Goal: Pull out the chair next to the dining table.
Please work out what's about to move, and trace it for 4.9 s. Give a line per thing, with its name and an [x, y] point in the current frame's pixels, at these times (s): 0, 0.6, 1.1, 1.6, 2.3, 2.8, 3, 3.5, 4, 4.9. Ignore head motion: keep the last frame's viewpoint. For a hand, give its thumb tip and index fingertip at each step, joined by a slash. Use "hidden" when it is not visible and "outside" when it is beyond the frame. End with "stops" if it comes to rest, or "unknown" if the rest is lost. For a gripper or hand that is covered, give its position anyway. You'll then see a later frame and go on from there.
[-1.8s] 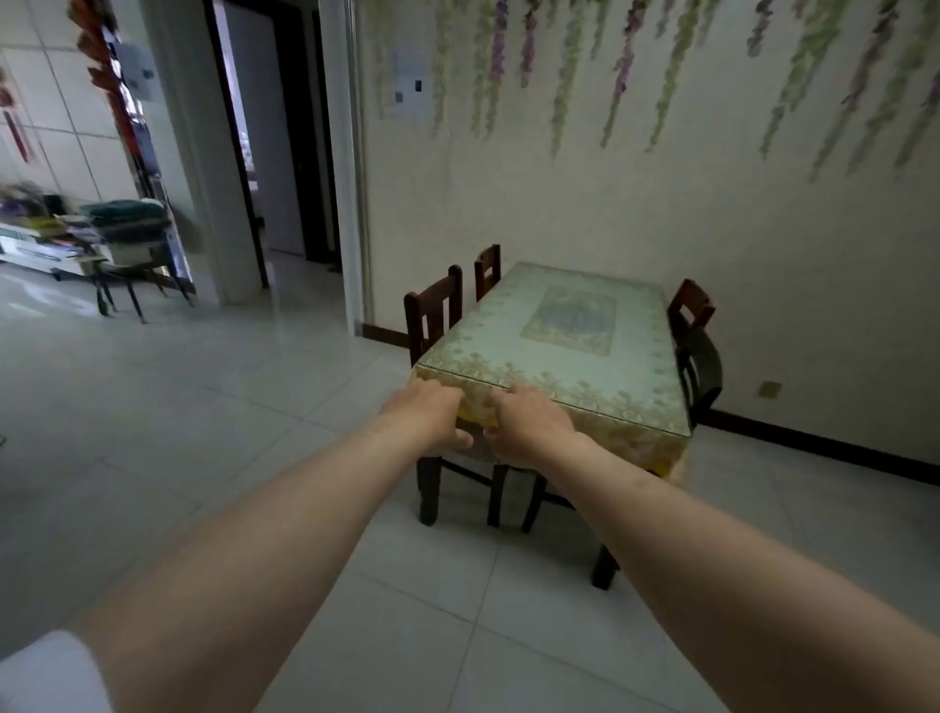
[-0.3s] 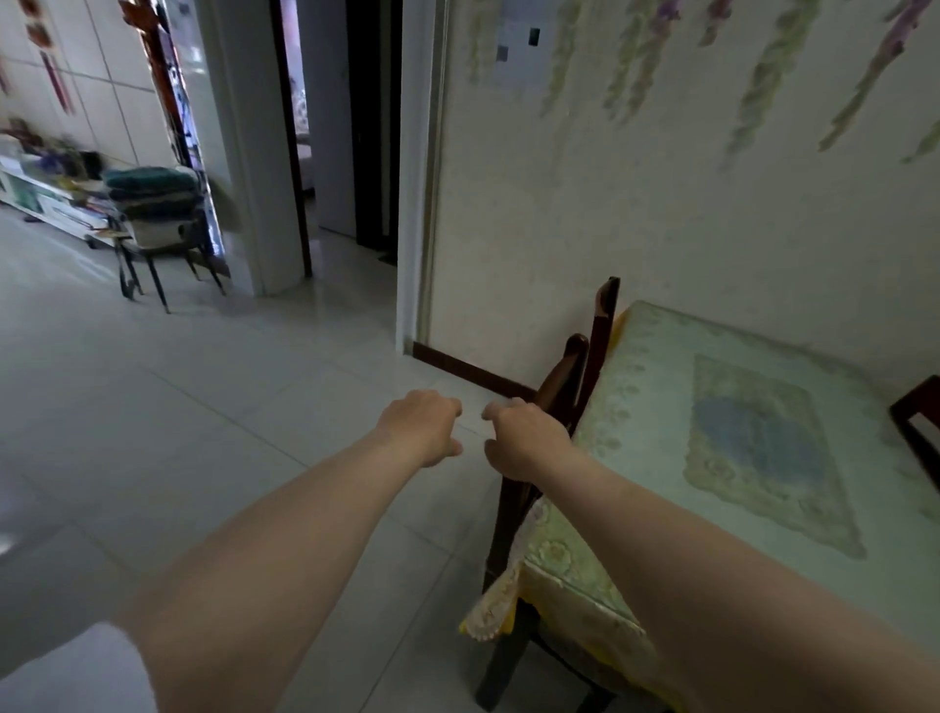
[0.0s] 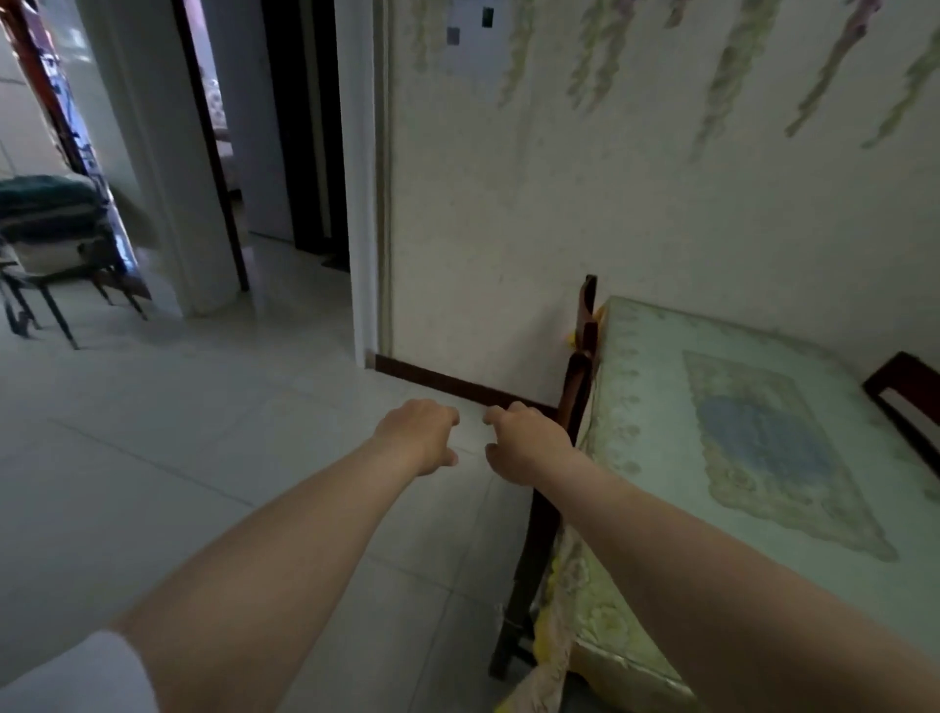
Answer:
dark wooden chair with vertical slats: [540, 522] [540, 522] [540, 522] [540, 522] [547, 499] [548, 510] [545, 511] [528, 503] [512, 490] [439, 462]
left hand: [458, 453]/[454, 412] [509, 368]/[519, 351] [563, 340]/[578, 332] [571, 372]/[600, 371] [563, 392]/[574, 402] [568, 400]/[576, 413] [569, 400]/[574, 414] [555, 393]/[560, 407] [534, 383]/[539, 395] [451, 356]/[456, 367]
right hand: [491, 441]/[487, 412] [530, 373]/[536, 363] [574, 345]/[587, 342] [577, 386]/[601, 389] [546, 437]/[565, 445] [553, 456]/[561, 458] [551, 456]/[558, 459] [530, 448]/[537, 451] [512, 434]/[520, 438] [426, 406]/[430, 403]

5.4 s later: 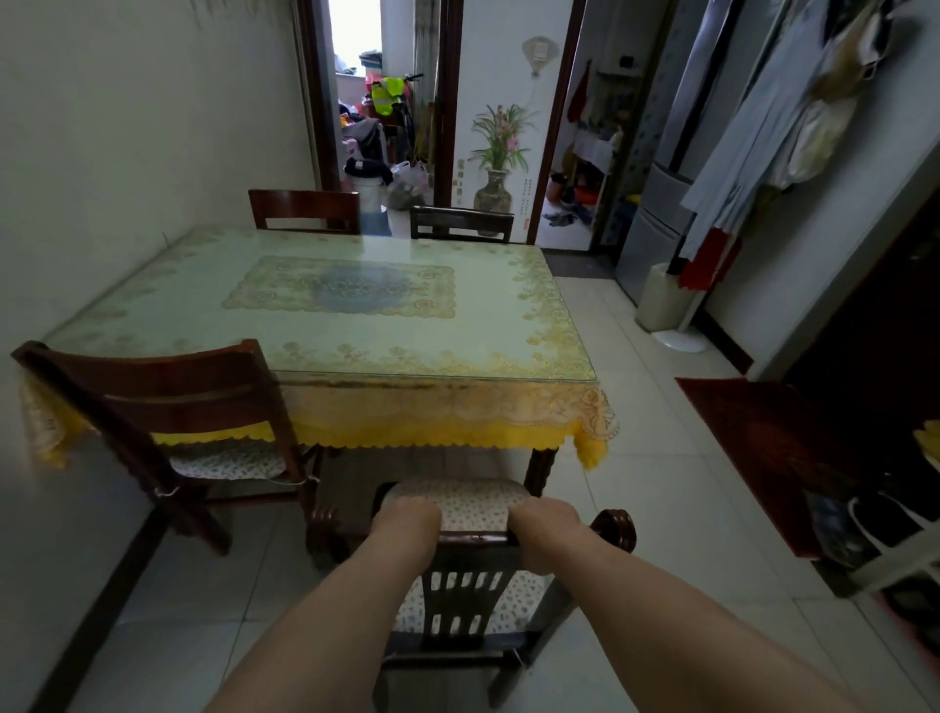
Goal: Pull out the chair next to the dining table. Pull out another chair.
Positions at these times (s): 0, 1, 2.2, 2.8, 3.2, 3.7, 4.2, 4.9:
dark wooden chair with vertical slats: [467, 595] outside outside outside outside [481, 618] stops
left hand: [407, 543]/[419, 543] outside outside outside outside outside outside outside
right hand: [536, 544]/[526, 539] outside outside outside outside outside outside outside

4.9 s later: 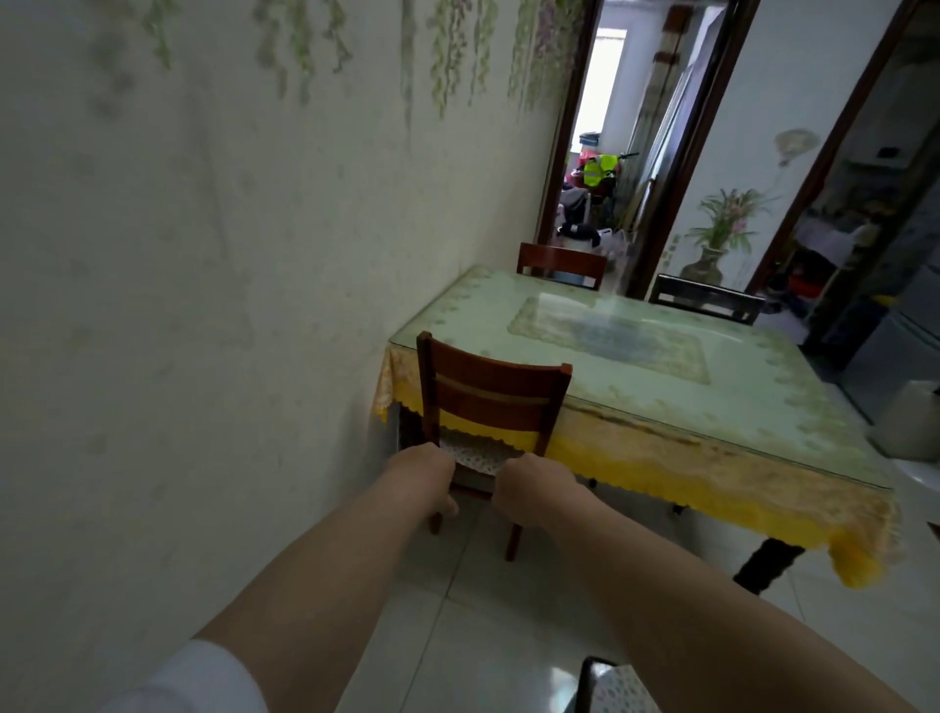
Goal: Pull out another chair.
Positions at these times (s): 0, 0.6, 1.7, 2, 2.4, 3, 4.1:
red-brown wooden chair: [485, 423] [485, 423] [484, 421] [484, 420] [481, 425] [467, 449] [416, 543]
left hand: [455, 508]/[440, 484] [463, 385]/[455, 378] [449, 362]/[456, 366] [448, 363]/[456, 366] [445, 363]/[452, 368] [427, 385]/[435, 391] [359, 479]/[372, 480]
right hand: [496, 492]/[514, 496] [495, 384]/[495, 389] [511, 378]/[507, 379] [511, 377]/[507, 377] [511, 382]/[507, 384] [496, 409]/[491, 408] [443, 521]/[442, 518]

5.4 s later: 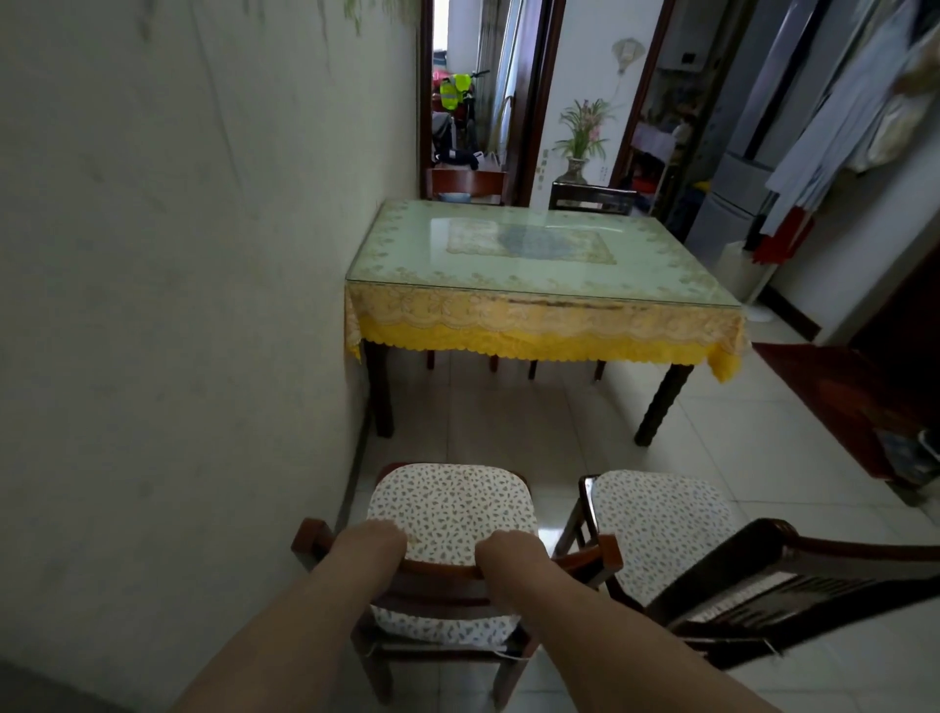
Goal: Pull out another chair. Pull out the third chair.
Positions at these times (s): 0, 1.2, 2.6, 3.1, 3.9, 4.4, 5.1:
red-brown wooden chair: [448, 581] [489, 485] stops
left hand: [385, 558]/[395, 540] [405, 627]/[409, 570] [901, 602]/[845, 569] outside outside outside [864, 252]/[845, 249]
right hand: [498, 576]/[494, 562] [481, 634]/[483, 595] outside outside outside outside [891, 248]/[890, 250]

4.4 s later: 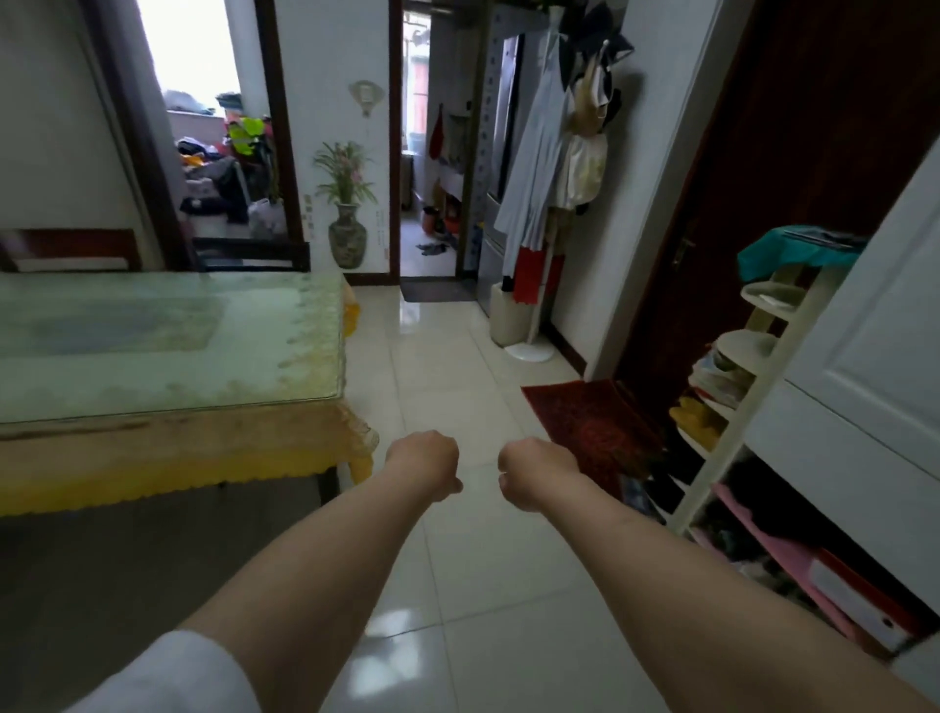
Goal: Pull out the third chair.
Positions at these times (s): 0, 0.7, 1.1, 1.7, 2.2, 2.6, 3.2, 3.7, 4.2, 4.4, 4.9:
left hand: [460, 480]/[437, 464] [450, 316]/[435, 313] [432, 255]/[418, 255] [377, 220]/[367, 222] [344, 204]/[335, 205] [308, 196]/[302, 198] [224, 206]/[217, 210] [231, 217]/[233, 223] [257, 230]/[264, 235] [262, 238]/[268, 243] [267, 246]/[274, 254]
right hand: [514, 472]/[505, 462] [479, 309]/[477, 312] [453, 253]/[451, 256] [394, 217]/[394, 219] [357, 197]/[353, 201] [309, 189]/[303, 193] [222, 199]/[216, 203] [213, 211]/[212, 215] [233, 224]/[234, 225] [237, 233]/[238, 239] [257, 243]/[245, 253]

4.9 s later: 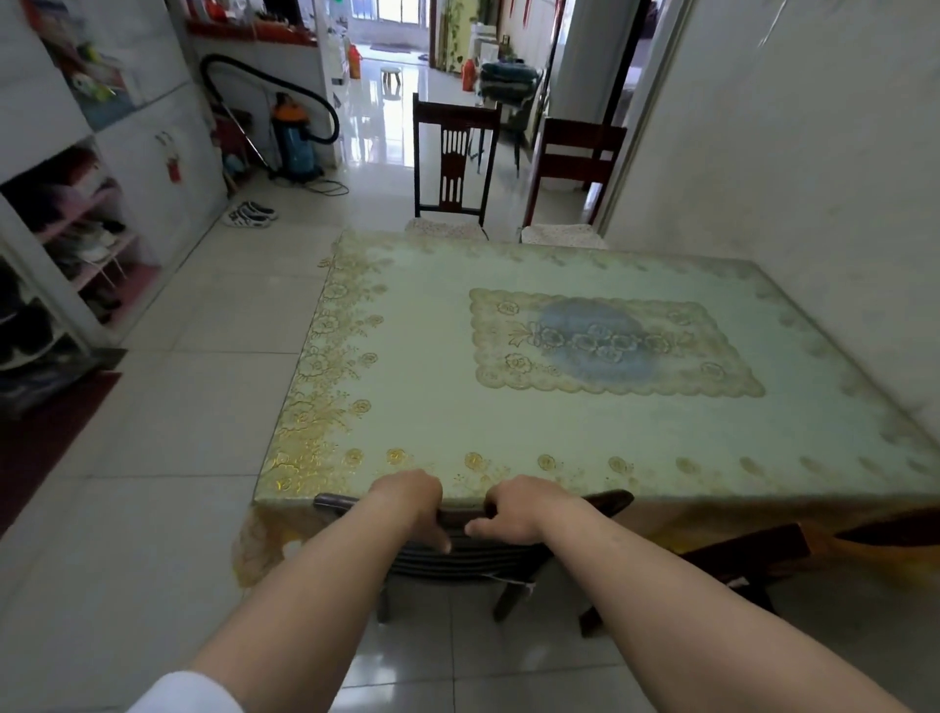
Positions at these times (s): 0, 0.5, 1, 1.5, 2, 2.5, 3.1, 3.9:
black chair with horizontal slats: [467, 556] [473, 540] [482, 570] [502, 658] outside outside outside hidden
left hand: [445, 545]/[422, 523] [405, 515]/[414, 517] [408, 538]/[418, 533] [416, 613]/[426, 608] outside/[424, 702] outside outside unknown
right hand: [470, 527]/[497, 518] [532, 517]/[514, 511] [541, 539]/[521, 532] [561, 603]/[547, 598] [582, 705]/[562, 688] outside outside outside

